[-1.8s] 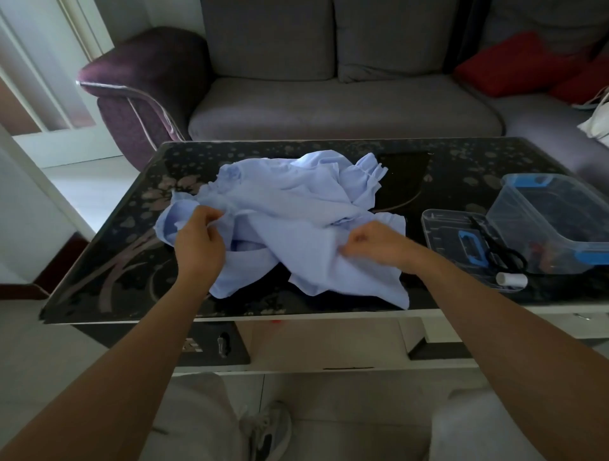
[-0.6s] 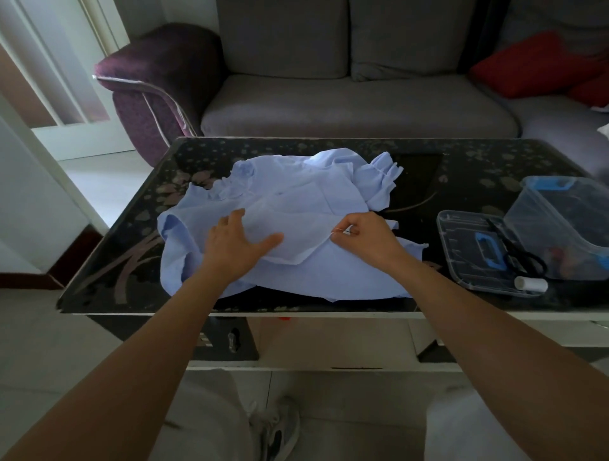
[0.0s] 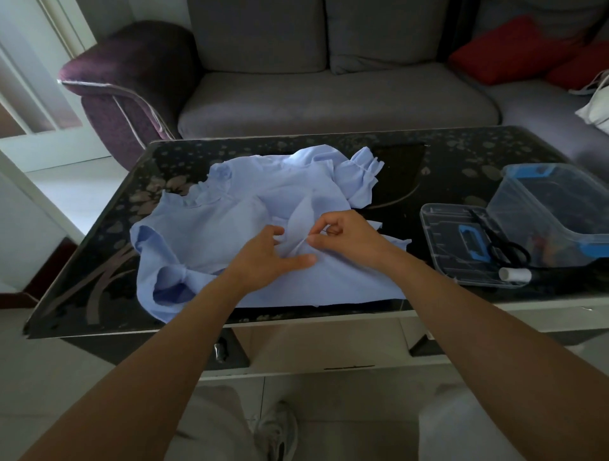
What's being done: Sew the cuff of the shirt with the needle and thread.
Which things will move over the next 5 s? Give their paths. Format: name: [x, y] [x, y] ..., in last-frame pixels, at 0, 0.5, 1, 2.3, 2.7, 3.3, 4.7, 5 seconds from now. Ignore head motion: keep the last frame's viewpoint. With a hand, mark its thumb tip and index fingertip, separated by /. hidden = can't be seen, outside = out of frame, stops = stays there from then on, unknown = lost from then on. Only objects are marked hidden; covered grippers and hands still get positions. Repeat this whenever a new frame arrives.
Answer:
light blue shirt: [257, 223] [259, 229] [262, 232] [271, 232] stops
sewing needle with white thread: [320, 234] [358, 254] [367, 259] [388, 233] [390, 224] stops
left hand: [312, 257]/[289, 234] [291, 283]/[287, 279] [330, 252]/[324, 238] [365, 232]/[372, 245] [369, 228]/[371, 225] [373, 231]/[382, 225] [367, 224]/[367, 224] [373, 225]/[375, 225]
right hand: [308, 239]/[311, 241] [344, 266]/[341, 252] [357, 272]/[356, 260] [375, 237]/[375, 239] [384, 226]/[384, 225] [382, 229]/[382, 229] [380, 234]/[383, 235] [381, 236]/[387, 234]

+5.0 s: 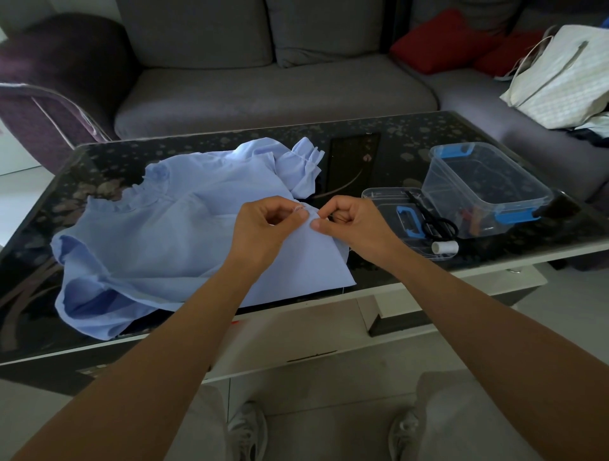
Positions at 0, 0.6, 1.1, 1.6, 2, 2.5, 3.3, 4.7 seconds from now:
sewing needle with white thread: [322, 214] [317, 212] [317, 211] [318, 210] [316, 202] [311, 213] [312, 212] [317, 213]
right hand: [313, 222]/[318, 219] [315, 220]/[315, 218] [313, 217]/[313, 215] [315, 215]/[315, 213] [324, 212]/[317, 217] [325, 220]/[311, 214] [325, 221]/[312, 217] [318, 212]/[319, 222]

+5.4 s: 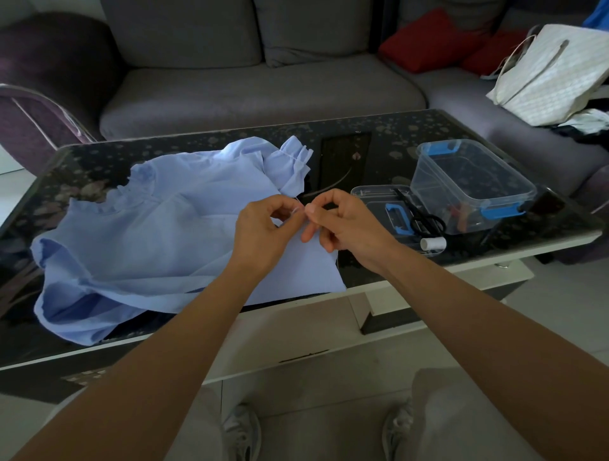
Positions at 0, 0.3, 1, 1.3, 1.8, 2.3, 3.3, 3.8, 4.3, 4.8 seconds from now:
sewing needle with white thread: [305, 204] [315, 198] [330, 195] [360, 184] [334, 190] [420, 179] [395, 175] [418, 180] [350, 186] [345, 193]
left hand: [300, 207]/[304, 212] [307, 213]/[310, 216] [297, 210]/[301, 215] [297, 211]/[301, 216] [308, 215]/[311, 221] [304, 214]/[309, 218] [306, 215]/[311, 219] [306, 214]/[310, 220] [308, 219]/[311, 224] [311, 221]/[313, 226]
right hand: [307, 202]/[307, 209] [311, 206]/[308, 216] [315, 219]/[308, 221] [344, 193]/[340, 195] [316, 217]/[309, 217] [406, 192]/[399, 195] [367, 193]/[368, 196] [393, 195]/[395, 201] [335, 211]/[321, 200] [326, 218]/[323, 220]

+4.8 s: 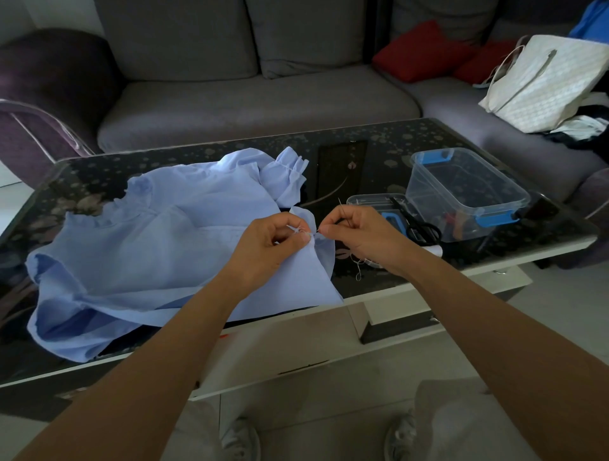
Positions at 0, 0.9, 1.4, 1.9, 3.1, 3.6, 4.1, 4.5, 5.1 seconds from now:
sewing needle with white thread: [340, 203] [335, 208] [325, 203] [315, 225] [311, 232] [312, 232] [314, 225] [311, 223] [315, 228]
right hand: [321, 229]/[318, 231] [309, 237]/[311, 237] [333, 221]/[325, 220] [335, 215]/[323, 223] [311, 235]/[316, 237] [312, 232]/[314, 244] [318, 232]/[312, 232] [316, 230]/[309, 232] [321, 227]/[311, 212]

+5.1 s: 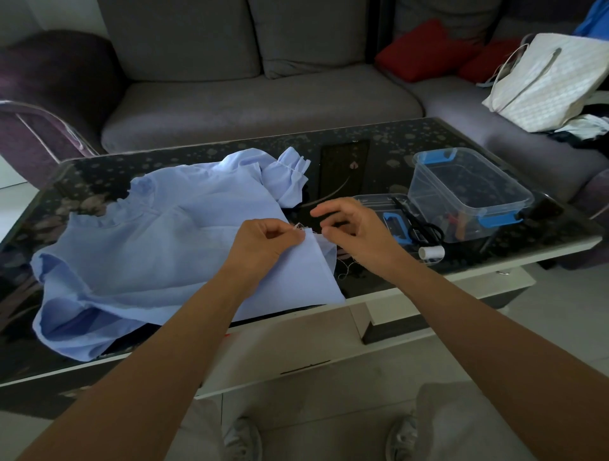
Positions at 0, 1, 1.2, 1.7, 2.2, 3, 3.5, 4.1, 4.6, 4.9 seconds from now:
sewing needle with white thread: [316, 228] [312, 216] [308, 216] [385, 194] [316, 219] [318, 225] [365, 187] [399, 195] [444, 194] [375, 196]
left hand: [303, 231]/[305, 239] [292, 229]/[294, 237] [295, 229]/[297, 235] [289, 227]/[291, 235] [295, 230]/[296, 237] [292, 227]/[294, 234] [286, 224]/[288, 232] [245, 218]/[245, 226] [236, 220]/[234, 230] [256, 218]/[256, 226]
right hand: [322, 228]/[313, 213] [303, 235]/[305, 230] [299, 233]/[302, 231] [377, 200]/[379, 183] [306, 232]/[312, 239] [310, 230]/[303, 231] [354, 192]/[361, 212] [383, 200]/[378, 215] [423, 200]/[423, 207] [362, 204]/[368, 190]

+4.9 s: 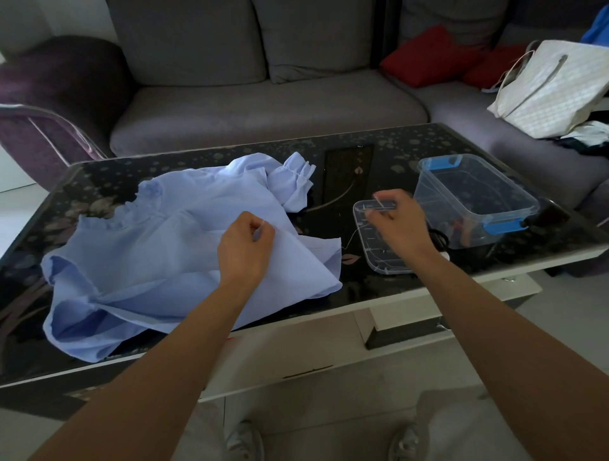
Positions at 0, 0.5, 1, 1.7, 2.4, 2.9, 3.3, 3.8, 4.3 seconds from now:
sewing needle with white thread: [380, 202] [321, 225] [364, 218] [315, 223] [331, 221] [326, 219] [327, 219] [327, 219] [319, 216]
left hand: [262, 223]/[262, 231] [278, 223]/[276, 231] [265, 221]/[263, 230] [287, 228]/[286, 236] [295, 231]/[296, 237] [294, 241]/[295, 243] [296, 245]/[295, 241] [299, 234]/[302, 242] [301, 234]/[302, 233]
right hand: [367, 210]/[373, 196] [311, 227]/[319, 251] [349, 222]/[362, 233] [307, 228]/[302, 233] [315, 229]/[312, 230] [312, 237]/[311, 239] [313, 238]/[311, 240] [314, 233]/[313, 236] [332, 222]/[324, 225]

